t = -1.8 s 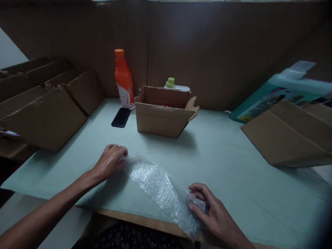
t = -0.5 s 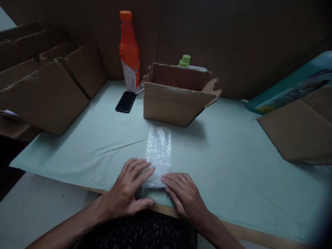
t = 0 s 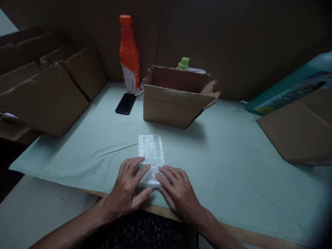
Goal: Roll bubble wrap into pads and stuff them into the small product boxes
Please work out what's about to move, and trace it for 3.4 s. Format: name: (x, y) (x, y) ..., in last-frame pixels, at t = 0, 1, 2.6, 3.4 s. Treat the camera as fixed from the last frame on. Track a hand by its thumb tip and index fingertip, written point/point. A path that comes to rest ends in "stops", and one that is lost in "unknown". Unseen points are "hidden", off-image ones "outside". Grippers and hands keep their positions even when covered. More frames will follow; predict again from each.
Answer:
narrow bubble wrap strip: (151, 160) (149, 171) hidden (208, 126)
small cardboard box with red packet: (177, 98) (177, 98) (179, 96) (188, 127)
left hand: (146, 183)/(151, 167) (142, 165)/(137, 149) (158, 100)/(168, 95) (153, 145)/(145, 120)
right hand: (162, 186)/(156, 178) (158, 172)/(159, 155) (186, 89)/(191, 91) (203, 147)/(205, 147)

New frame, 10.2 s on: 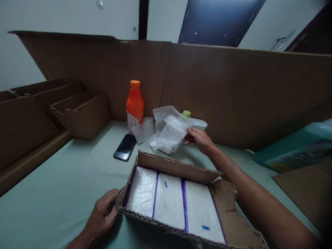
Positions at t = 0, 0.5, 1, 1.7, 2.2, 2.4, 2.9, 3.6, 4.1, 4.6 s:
small cardboard box with white tissue packs: (179, 202) (178, 202) (170, 206) (176, 180) (176, 180) (176, 180) (177, 159) stops
wide bubble wrap sheet: (174, 124) (186, 120) (206, 152) (250, 221) outside outside outside outside outside (161, 248)
left hand: (120, 201)/(124, 205) (119, 201)/(120, 210) (118, 208)/(122, 198) (141, 196)/(132, 169) outside/(146, 232) outside/(127, 204) (147, 168)/(146, 150) (130, 247)/(136, 220) (135, 213)/(140, 207) outside
right hand: (184, 126)/(186, 135) (203, 114)/(202, 122) unknown

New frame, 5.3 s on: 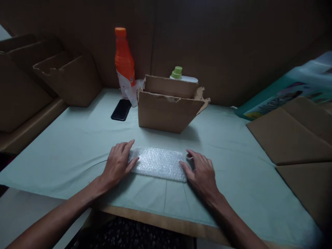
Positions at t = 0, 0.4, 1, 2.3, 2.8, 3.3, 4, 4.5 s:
small cardboard box with white tissue packs: (169, 105) (169, 105) (169, 105) (169, 105) (169, 105) (168, 108) (159, 128) (197, 125)
wide bubble wrap sheet: (158, 163) (157, 163) (159, 168) (171, 95) (178, 94) (170, 96) stops
left hand: (135, 157)/(136, 143) (142, 169)/(150, 162) (136, 161)/(135, 150) (148, 93)/(150, 98) (170, 87)/(153, 100) (150, 111)/(144, 99) (132, 138)/(127, 127) (160, 135)/(152, 122)
right hand: (181, 160)/(183, 152) (177, 171)/(172, 166) (176, 162)/(177, 154) (190, 101)/(190, 101) (181, 84)/(184, 98) (187, 118)/(190, 108) (177, 147)/(178, 135) (214, 150)/(214, 140)

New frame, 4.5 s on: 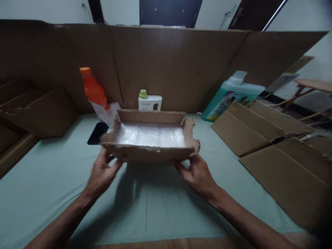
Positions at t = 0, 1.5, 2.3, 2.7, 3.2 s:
small cardboard box with white tissue packs: (150, 140) (231, 129) (223, 124) stops
clear bubble wrap strip: hidden (163, 129) (164, 126) (138, 127) (137, 128)
left hand: (125, 154)/(119, 143) (159, 167)/(159, 152) (134, 192)/(140, 180) (107, 184)/(113, 173) (36, 104)/(35, 111)
right hand: (173, 157)/(174, 148) (223, 141)/(253, 134) (157, 135)/(154, 135) (127, 133)/(125, 133) (122, 135)/(121, 132)

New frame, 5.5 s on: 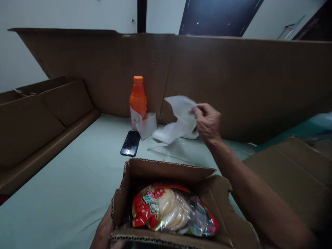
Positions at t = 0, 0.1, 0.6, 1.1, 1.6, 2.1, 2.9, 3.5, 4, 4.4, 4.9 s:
small cardboard box with cracker bag: (174, 206) (173, 203) (156, 199) (117, 194) (133, 191) (163, 167) stops
clear bubble wrap strip: (174, 152) (174, 152) (174, 152) (178, 152) (245, 205) (282, 218) (231, 207) (226, 212) outside outside (219, 248)
long bubble wrap piece: (179, 119) (198, 126) (229, 205) (224, 220) (224, 220) (224, 220) (228, 203) (222, 209) outside outside (210, 239)
left hand: (128, 225)/(128, 205) (126, 226)/(127, 209) (127, 226)/(121, 213) (104, 222)/(97, 210) (115, 220)/(108, 207) (142, 195)/(133, 172) (176, 243)/(188, 231) (183, 242)/(193, 228) outside outside/(201, 241) (164, 200)/(174, 200)
right hand: (192, 107)/(189, 108) (217, 112)/(215, 113) (244, 208)/(234, 192) (190, 171)/(184, 162) (273, 209)/(273, 210) (314, 221)/(325, 233) (214, 222)/(215, 222) (222, 247)/(214, 224) outside outside outside/(210, 247)

